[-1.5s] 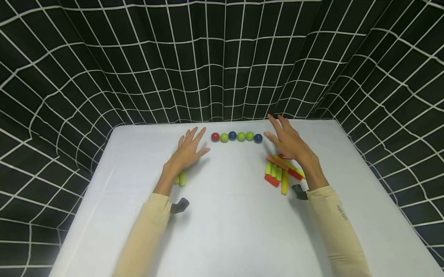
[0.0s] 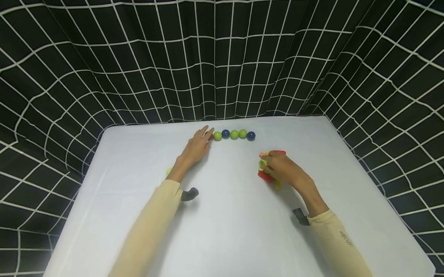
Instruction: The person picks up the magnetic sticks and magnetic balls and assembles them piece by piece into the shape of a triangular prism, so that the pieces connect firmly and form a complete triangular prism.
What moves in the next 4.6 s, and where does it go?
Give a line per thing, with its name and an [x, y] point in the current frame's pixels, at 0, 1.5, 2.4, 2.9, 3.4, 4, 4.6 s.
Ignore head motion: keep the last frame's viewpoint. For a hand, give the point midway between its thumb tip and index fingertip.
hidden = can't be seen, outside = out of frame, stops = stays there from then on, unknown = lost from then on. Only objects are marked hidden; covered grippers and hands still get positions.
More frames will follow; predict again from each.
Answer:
green magnetic ball: [218, 136] [213, 159] [216, 188] stops
green magnetic ball: [243, 134] [243, 134] [243, 134] [243, 134] [243, 134] [241, 134] [245, 144]
short lime green magnetic stick: [262, 165] [247, 163] [227, 188] stops
left hand: [216, 136] [221, 158] [225, 191] [227, 191] stops
right hand: [267, 167] [252, 165] [232, 190] [233, 187] [248, 157] [244, 132] [247, 147]

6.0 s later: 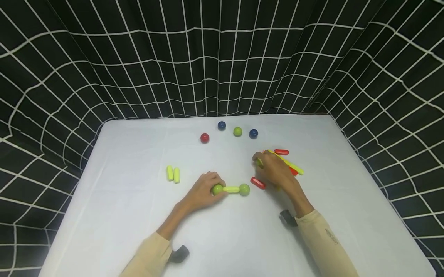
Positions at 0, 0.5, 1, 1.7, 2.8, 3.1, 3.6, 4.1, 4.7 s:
short lime green magnetic stick: [260, 162] [242, 174] stops
short lime green magnetic stick: [177, 175] [177, 175] [177, 175] [177, 175] [216, 174] stops
left hand: [230, 191] [230, 191] [230, 191] [219, 178] [225, 175] stops
right hand: [259, 166] [242, 176] [256, 179] [243, 185] [243, 185] [243, 184] [243, 184] [245, 179] [240, 139]

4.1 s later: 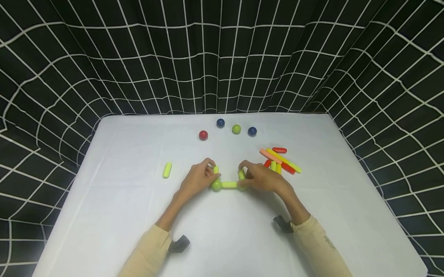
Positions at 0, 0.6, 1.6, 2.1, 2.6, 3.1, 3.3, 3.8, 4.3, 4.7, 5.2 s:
green magnetic ball: [236, 129] [235, 134] [239, 162] [237, 162] [227, 164] stops
left hand: [222, 171] [224, 171] [224, 171] [223, 169] [226, 172] [227, 173] [228, 172] [225, 181] [223, 184] stops
right hand: [243, 177] [239, 137] [239, 163] [241, 166] [233, 167] [233, 168] [235, 168] [235, 166] [258, 152] [277, 162] [275, 172]

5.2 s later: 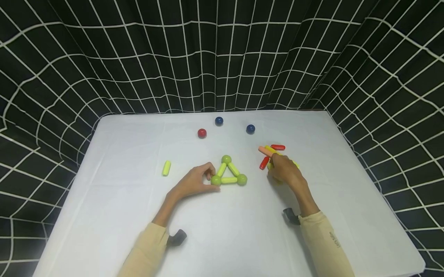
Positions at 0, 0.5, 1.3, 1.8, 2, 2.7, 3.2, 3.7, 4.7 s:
short lime green magnetic stick: [271, 165] [256, 169] [215, 175] stops
short lime green magnetic stick: [294, 164] [294, 164] [294, 164] [294, 164] [294, 164] [293, 162] [292, 161] [265, 156] [244, 175]
right hand: [274, 169] [258, 164] [219, 180] [244, 161] [281, 156] [294, 163] [295, 164] [268, 156] [246, 178]

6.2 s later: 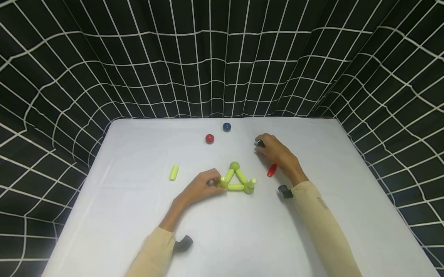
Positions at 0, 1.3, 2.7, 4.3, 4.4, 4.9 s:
blue magnetic ball: [227, 127] [227, 127] [255, 175] stops
blue magnetic ball: [260, 143] [223, 176] stops
short red magnetic stick: hidden hidden hidden hidden [291, 170] [252, 169]
right hand: [260, 146] [232, 136] [263, 175] unknown

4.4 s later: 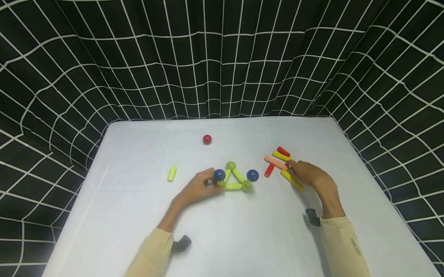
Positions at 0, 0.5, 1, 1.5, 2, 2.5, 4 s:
short red magnetic stick: [289, 168] [249, 168] [237, 175] stops
long yellow magnetic stick: [291, 180] [291, 180] [291, 180] [291, 180] [291, 180] [289, 182] [234, 182]
right hand: [293, 172] [256, 171] [242, 178] [241, 178] [282, 169] [297, 187] [248, 193]

